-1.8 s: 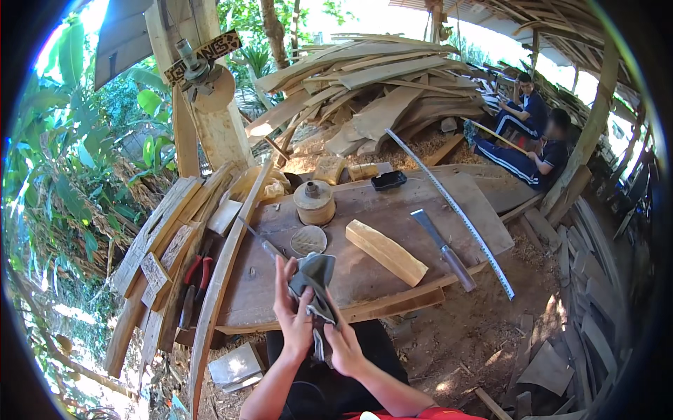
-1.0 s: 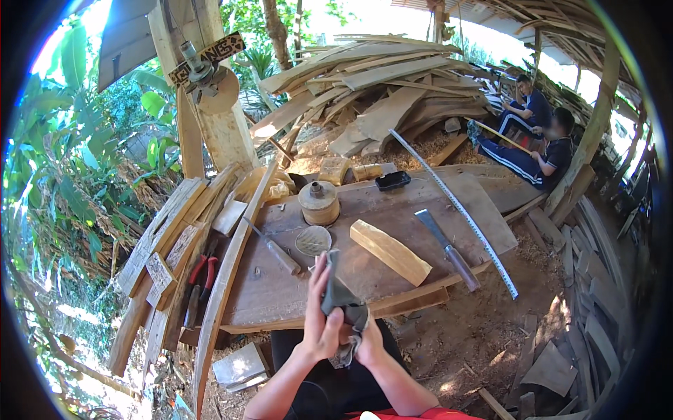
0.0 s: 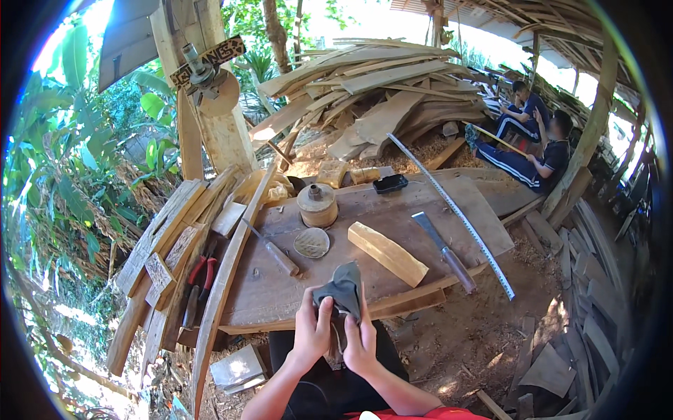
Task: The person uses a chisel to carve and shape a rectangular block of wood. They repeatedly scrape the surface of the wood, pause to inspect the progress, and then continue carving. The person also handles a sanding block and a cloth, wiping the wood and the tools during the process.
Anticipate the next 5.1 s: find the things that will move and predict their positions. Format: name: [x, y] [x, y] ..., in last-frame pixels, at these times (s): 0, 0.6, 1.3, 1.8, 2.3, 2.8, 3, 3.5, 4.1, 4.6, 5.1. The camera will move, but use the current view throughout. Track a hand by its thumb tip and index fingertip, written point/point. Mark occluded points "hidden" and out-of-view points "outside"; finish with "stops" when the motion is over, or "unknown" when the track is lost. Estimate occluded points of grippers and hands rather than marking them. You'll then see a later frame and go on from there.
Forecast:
grey cloth: [341, 291] [340, 269] [315, 259] [328, 251] [327, 248] [347, 264] [341, 277] [355, 268] [367, 272] [343, 265] [341, 255]
small rectangular carved wood block: [336, 331] hidden hidden hidden hidden hidden hidden [327, 271] [328, 288] [325, 277] [329, 280]
left hand: [331, 298]/[327, 288] [325, 286]/[314, 266] [315, 260]/[322, 261] [324, 260]/[304, 233] [343, 277]/[331, 259] [332, 256]/[318, 250] [340, 264]/[353, 280] [314, 254]/[317, 268] [321, 260]/[328, 277] [331, 270]/[327, 255] [340, 275]/[314, 244]
right hand: [349, 317]/[358, 286] [349, 294]/[345, 271] [327, 288]/[326, 260] [336, 285]/[322, 289] [349, 264]/[333, 267] [345, 289]/[342, 280] [351, 272]/[343, 273] [350, 285]/[344, 279] [351, 300]/[359, 286] [344, 290]/[334, 296] [346, 283]/[332, 290]

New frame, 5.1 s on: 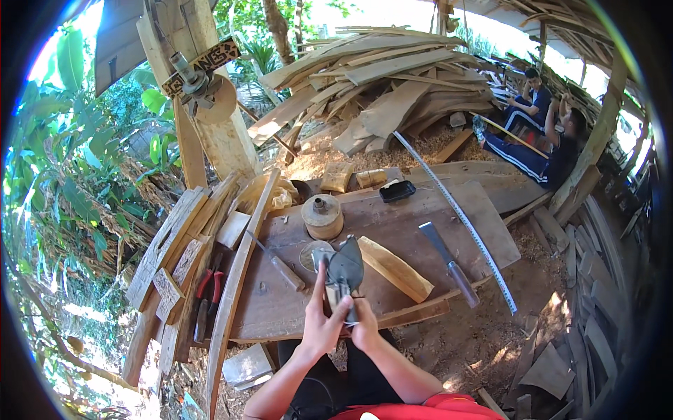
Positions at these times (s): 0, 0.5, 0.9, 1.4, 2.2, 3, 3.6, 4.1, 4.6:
grey cloth: [344, 270] [347, 259] [348, 297] [334, 301] [403, 223] [420, 231] stops
small rectangular carved wood block: [332, 299] [341, 303] [324, 305] [319, 306] [311, 308] [317, 292] [316, 298] stops
narrow chisel with pale wooden handle: [281, 267] [281, 267] [281, 267] [281, 267] [281, 267] [281, 267] [281, 267] [276, 266] [259, 267]
left hand: [343, 295]/[316, 262] [349, 304]/[325, 264] [323, 280]/[312, 252] [311, 277]/[306, 255] [287, 298]/[315, 285] [309, 307]/[299, 289] [303, 314]/[301, 301] [295, 282]/[274, 263] [273, 282]/[253, 262]
right hand: [349, 298]/[336, 304] [361, 284]/[338, 290] [339, 322]/[330, 312] [334, 326]/[329, 329] [376, 252]/[388, 233] [340, 311]/[321, 292] [341, 318]/[322, 304] [331, 318]/[326, 295] [334, 305]/[332, 289]

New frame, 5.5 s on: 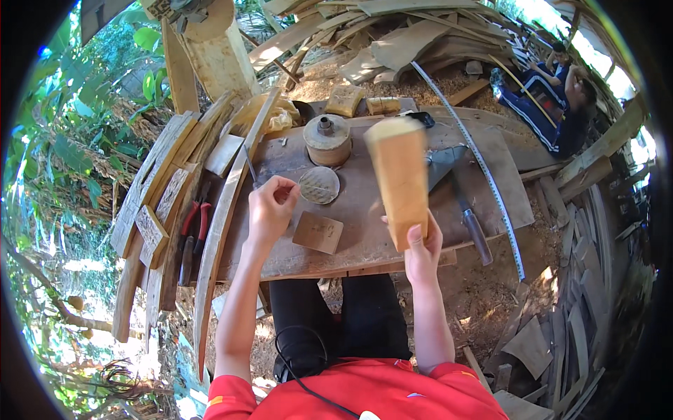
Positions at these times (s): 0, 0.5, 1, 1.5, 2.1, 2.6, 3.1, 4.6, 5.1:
long yellowish wooden mallet block: [401, 181] [397, 167] [380, 170] [330, 192] [326, 219] [310, 233] [367, 221] [350, 244] [335, 235]
tiny metal carving bit: [298, 186] [311, 219] [314, 221] [318, 223] [322, 223] [321, 223] [320, 222] [308, 221] [308, 222]
left hand: [294, 191]/[291, 190] [307, 222]/[307, 215] [311, 225]/[309, 218] [314, 228]/[301, 204] [319, 228]/[290, 193] [318, 230]/[290, 194] [320, 228]/[288, 192] [303, 226]/[302, 219] [303, 227]/[283, 201]
right hand: [408, 225]/[399, 204] [396, 206]/[388, 193] [398, 212]/[387, 199] [355, 245]/[366, 215] [390, 256]/[417, 218] [379, 264]/[402, 229] [393, 270]/[418, 234] [384, 280]/[397, 261] [381, 277]/[401, 249]

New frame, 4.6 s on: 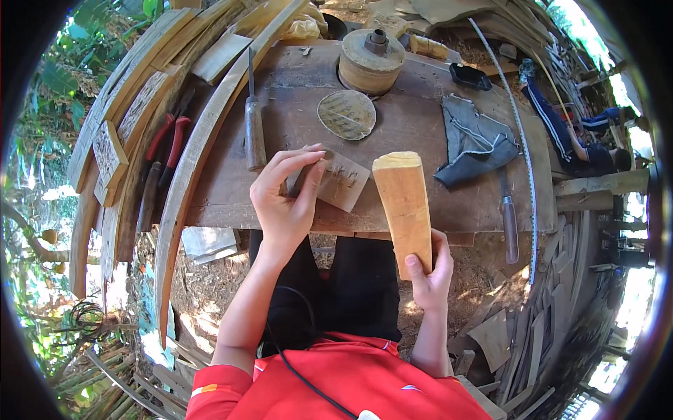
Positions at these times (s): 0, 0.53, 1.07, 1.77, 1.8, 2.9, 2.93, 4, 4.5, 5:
long yellowish wooden mallet block: [405, 213] [405, 201] [471, 166] [418, 174] [413, 175] [448, 170] [412, 167] [442, 143] [463, 151] [403, 145]
tiny metal carving bit: [325, 159] [326, 161] [328, 158] [341, 159] [340, 158] [347, 153] [348, 152] [317, 140] [323, 151] [333, 153]
left hand: [318, 164]/[319, 155] [318, 166]/[299, 125] [322, 167]/[289, 119] [335, 162]/[319, 119] [335, 161]/[324, 124] [340, 158]/[304, 101] [340, 158]/[304, 100] [312, 149]/[314, 137] [320, 156]/[322, 133] [325, 158]/[307, 116]
right hand: [405, 255]/[419, 231] [410, 254]/[436, 223] [418, 242]/[462, 206] [423, 231]/[455, 198] [422, 231]/[453, 198] [422, 235]/[466, 197] [421, 234]/[464, 196] [436, 186]/[431, 161] [432, 201]/[440, 160] [410, 211]/[441, 157]

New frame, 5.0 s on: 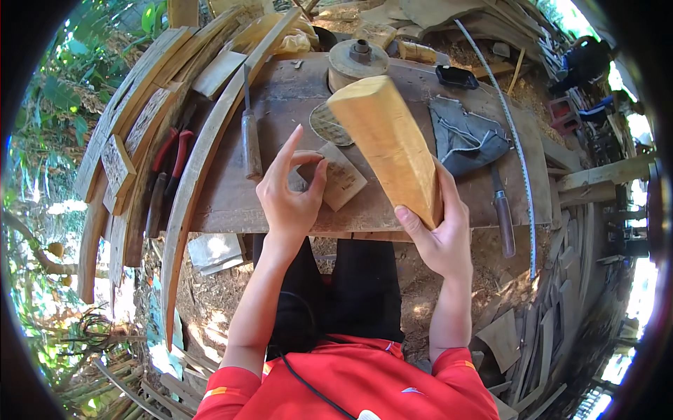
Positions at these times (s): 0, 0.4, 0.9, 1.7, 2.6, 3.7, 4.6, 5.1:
long yellowish wooden mallet block: [389, 147] [374, 180] [413, 157] [447, 148] [442, 147] [366, 177] [433, 148] [434, 147]
tiny metal carving bit: [325, 159] [327, 159] [329, 160] [324, 153] [312, 150] hidden [325, 151] [316, 151]
left hand: [319, 164]/[300, 126] [324, 167]/[292, 122] [326, 168]/[293, 121] [318, 160]/[315, 151] [306, 156]/[304, 149] [316, 162]/[292, 126] [315, 159]/[316, 147] [308, 157]/[309, 148]
right hand: [400, 208]/[426, 156] [398, 226]/[422, 175] [398, 226]/[427, 184] [440, 174]/[435, 165] [427, 181]/[433, 162] [387, 226]/[413, 177] [428, 179]/[426, 163] [425, 178]/[423, 162]

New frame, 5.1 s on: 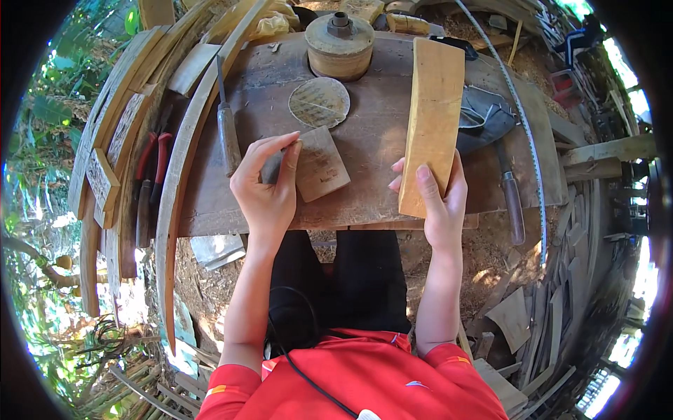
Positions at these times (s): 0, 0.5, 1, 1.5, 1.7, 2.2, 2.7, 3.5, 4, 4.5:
long yellowish wooden mallet block: [432, 126] [423, 128] [364, 140] [347, 160] [352, 149] [415, 133] [413, 133] [364, 148] [349, 165] [409, 128]
tiny metal carving bit: [300, 140] [304, 139] [303, 140] [306, 141] [307, 142] [301, 136] [308, 137] [314, 139] [308, 138] [303, 138]
left hand: [292, 146]/[291, 136] [296, 146]/[284, 116] [297, 147]/[268, 109] [299, 148]/[262, 108] [302, 145]/[263, 105] [296, 144]/[294, 132] [302, 143]/[300, 132] [307, 149]/[264, 103] [305, 150]/[259, 101] [299, 145]/[298, 134]
right hand: [424, 162]/[421, 143] [409, 170]/[423, 141] [384, 211]/[413, 160] [374, 213]/[399, 163] [380, 212]/[409, 161] [412, 173]/[407, 151] [408, 176]/[406, 151] [386, 219]/[414, 173] [374, 218]/[400, 177] [407, 168]/[406, 144]

